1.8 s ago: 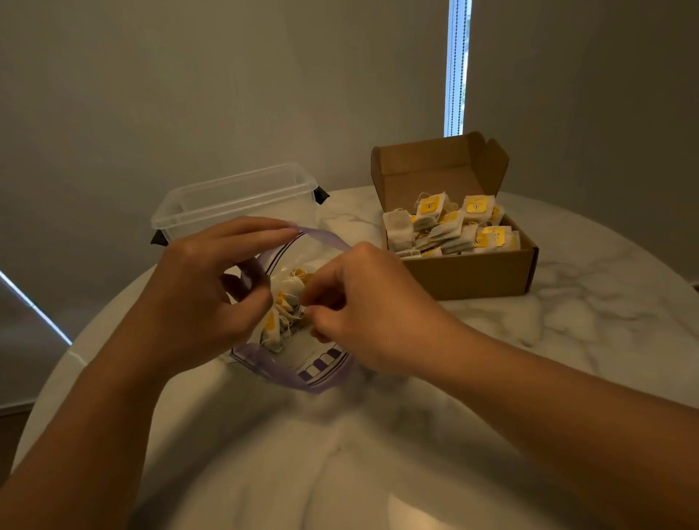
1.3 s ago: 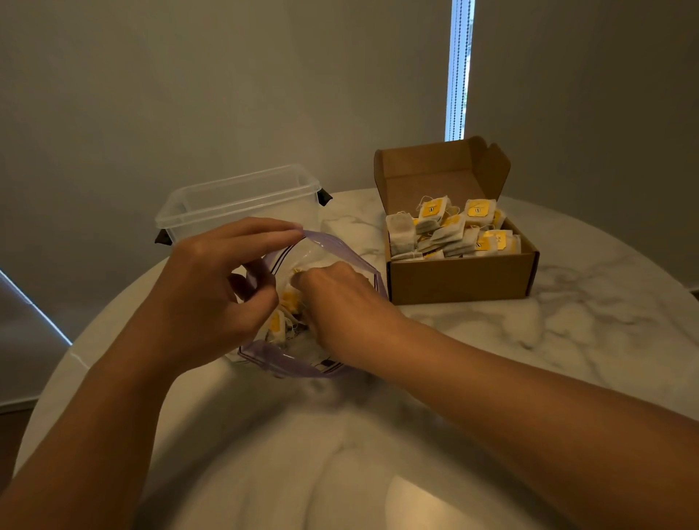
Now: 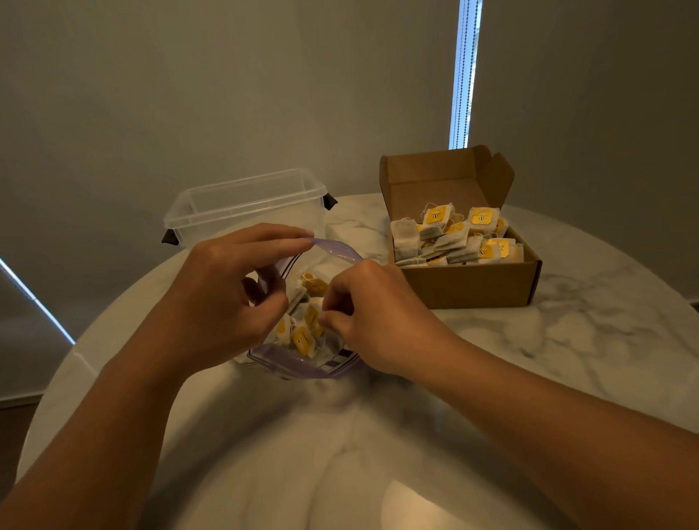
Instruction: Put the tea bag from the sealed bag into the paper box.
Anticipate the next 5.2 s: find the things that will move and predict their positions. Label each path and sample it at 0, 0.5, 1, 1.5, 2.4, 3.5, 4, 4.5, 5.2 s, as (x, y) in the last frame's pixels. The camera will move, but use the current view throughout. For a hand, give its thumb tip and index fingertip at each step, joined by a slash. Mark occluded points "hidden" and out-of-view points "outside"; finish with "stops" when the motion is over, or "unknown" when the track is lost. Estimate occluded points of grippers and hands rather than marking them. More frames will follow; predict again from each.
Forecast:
clear zip bag with purple seal: (306, 310) (306, 310) (307, 312) (318, 311) (323, 310) (325, 309) (316, 321) (326, 320) (329, 319)
tea bag with yellow tag: (313, 321) (316, 329) (313, 310) (407, 220) (437, 243) stops
tea bag with yellow tag: (303, 341) (303, 341) (303, 341) (303, 341) (303, 341) hidden (349, 317) (488, 212) (499, 243)
left hand: (285, 287)/(318, 241) (285, 286)/(317, 239) (287, 287)/(317, 238) (286, 290)/(315, 239) (290, 283)/(319, 240) (295, 298)/(331, 253) (293, 298)/(325, 248) (294, 302)/(326, 250) (295, 294)/(327, 252)
right hand: (314, 310)/(314, 311) (316, 320)/(309, 309) (315, 298)/(313, 299) (414, 217)/(400, 190) (438, 226)/(437, 216) (295, 350)/(298, 349) (355, 302)/(346, 293) (489, 197)/(490, 184) (492, 228)/(482, 219)

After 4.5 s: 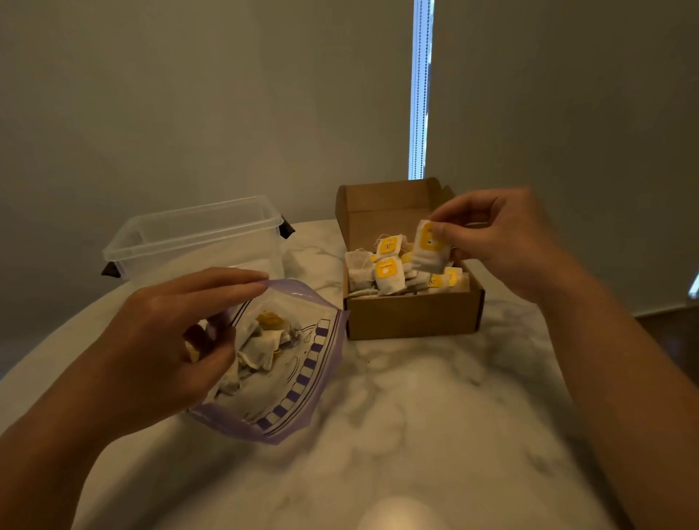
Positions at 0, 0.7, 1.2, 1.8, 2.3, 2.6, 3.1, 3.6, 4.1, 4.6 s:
clear zip bag with purple seal: (271, 360) (273, 359) (271, 354) (248, 353) (254, 346) (244, 345) (257, 349) (265, 357) stops
tea bag with yellow tag: (430, 247) (446, 274) (455, 282) stops
tea bag with yellow tag: hidden hidden hidden hidden hidden (242, 368) (333, 279) (415, 250) (429, 263) (425, 272)
left hand: (238, 341)/(270, 287) (237, 334)/(272, 289) (236, 339)/(269, 286) (226, 331)/(261, 278) (219, 324)/(256, 272) (221, 321)/(248, 265) (228, 320)/(249, 269) (246, 347)/(263, 273) (249, 359)/(269, 277) (229, 349)/(267, 278)
right hand: (432, 231)/(432, 220) (440, 258)/(431, 250) (440, 244)/(437, 236) (240, 365)/(238, 364) (231, 356)/(233, 356) (247, 350)/(249, 355) (339, 267)/(330, 252) (417, 237)/(418, 231) (428, 256)/(424, 241) (383, 238)/(386, 243)

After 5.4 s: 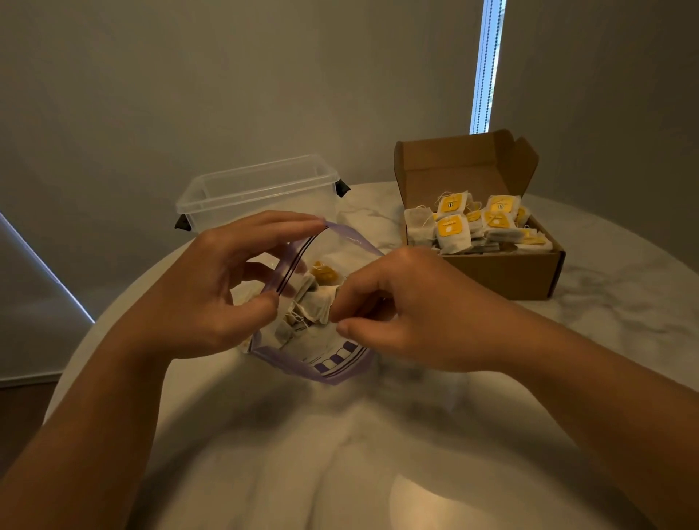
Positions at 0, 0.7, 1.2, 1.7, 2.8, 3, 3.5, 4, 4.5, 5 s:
clear zip bag with purple seal: (312, 303) (301, 361) (301, 362) (315, 353) (339, 346) (326, 356) (322, 354) (310, 338) (304, 348) (314, 347)
left hand: (284, 287)/(327, 224) (226, 415)/(306, 338) (221, 446)/(297, 384) (260, 454)/(336, 396) (258, 420)/(317, 398) (265, 432)/(318, 402) (267, 452)/(313, 418) (273, 443)/(317, 409) (265, 440)/(308, 402) (259, 420)/(313, 387)
right hand: (338, 324)/(325, 320) (330, 255)/(330, 255) (313, 256)/(310, 255) (318, 228)/(315, 227) (377, 228)/(377, 219) (362, 222)/(362, 226) (304, 232)/(307, 237) (290, 202)/(290, 209) (279, 216)/(280, 224) (286, 242)/(287, 236)

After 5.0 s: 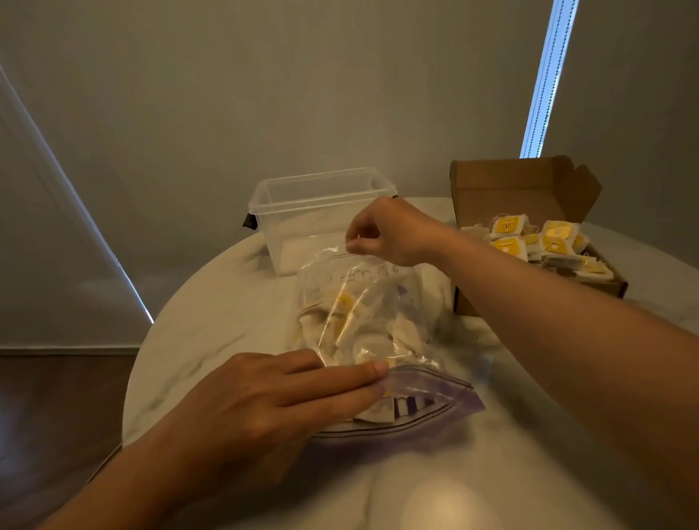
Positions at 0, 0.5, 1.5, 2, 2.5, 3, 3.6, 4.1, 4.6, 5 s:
clear zip bag with purple seal: (371, 348) (405, 327) (402, 327) (398, 325) (404, 321) (412, 319) (413, 320) (415, 320) (407, 321) (407, 322)
tea bag with yellow tag: (370, 308) (370, 308) (413, 339) (419, 335) (469, 301) (516, 226) (501, 256) stops
left hand: (327, 406)/(381, 382) (373, 339)/(428, 277) (383, 309)/(418, 294) (381, 305)/(423, 272) (378, 301)/(414, 264) (383, 299)/(415, 261) (383, 298)/(417, 260) (383, 299)/(419, 261) (391, 298)/(420, 258) (390, 298)/(418, 259)
right hand: (347, 248)/(347, 242) (459, 216)/(450, 212) (409, 329)/(413, 319) (418, 335)/(404, 315) (480, 292)/(458, 277) (514, 207)/(505, 201) (482, 241)/(470, 226) (483, 262)/(481, 249) (403, 351)/(386, 325) (423, 336)/(411, 327)

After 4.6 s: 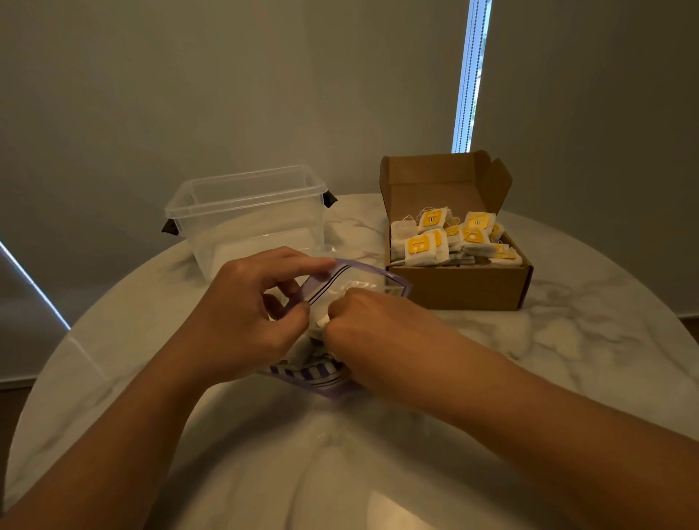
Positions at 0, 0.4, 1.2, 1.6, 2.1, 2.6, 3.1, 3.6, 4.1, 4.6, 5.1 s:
tea bag with yellow tag: (340, 346) (337, 351) (491, 198) (475, 226) (465, 248) stops
tea bag with yellow tag: hidden hidden hidden hidden hidden hidden hidden hidden (342, 312) (381, 290) (502, 204)
right hand: (329, 352)/(312, 327) (343, 335)/(332, 328) (493, 175)/(487, 165) (474, 202)/(467, 192) (459, 234)/(451, 223) (459, 239)/(455, 230) (406, 245)/(404, 240) (345, 322)/(332, 301) (354, 309)/(337, 300) (391, 277)/(381, 252) (497, 190)/(484, 177)

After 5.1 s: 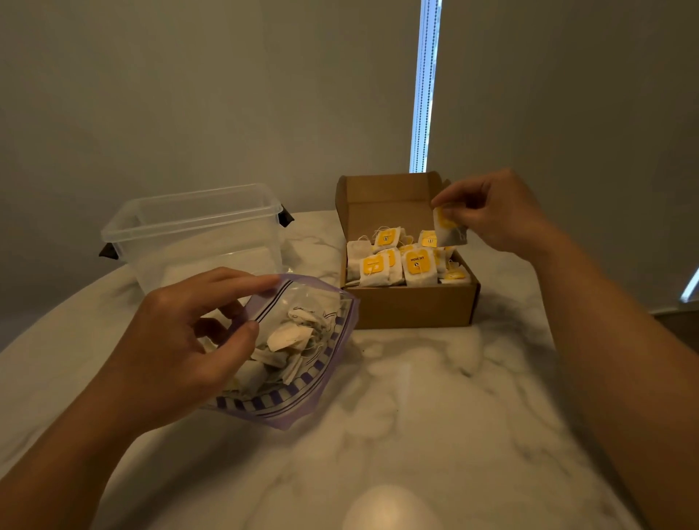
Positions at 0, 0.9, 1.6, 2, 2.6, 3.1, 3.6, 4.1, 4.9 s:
clear zip bag with purple seal: (286, 346) (286, 346) (273, 351) (268, 346) (273, 347) (283, 346) (283, 345) (283, 345) (276, 339)
tea bag with yellow tag: (449, 225) (439, 236) (433, 239) stops
tea bag with yellow tag: hidden hidden hidden hidden (291, 344) (406, 215) (359, 262) (361, 260) (358, 268)
left hand: (260, 323)/(283, 274) (261, 322)/(282, 273) (259, 321)/(286, 275) (253, 320)/(284, 274) (255, 317)/(278, 270) (255, 321)/(280, 274) (253, 320)/(279, 271) (253, 317)/(278, 269) (241, 306)/(270, 262)
right hand: (445, 210)/(433, 198) (433, 232)/(426, 210) (287, 356)/(263, 344) (282, 342)/(274, 332) (302, 325)/(287, 312) (412, 197)/(406, 186) (353, 245)/(346, 235) (369, 240)/(363, 234) (241, 379)/(228, 351)

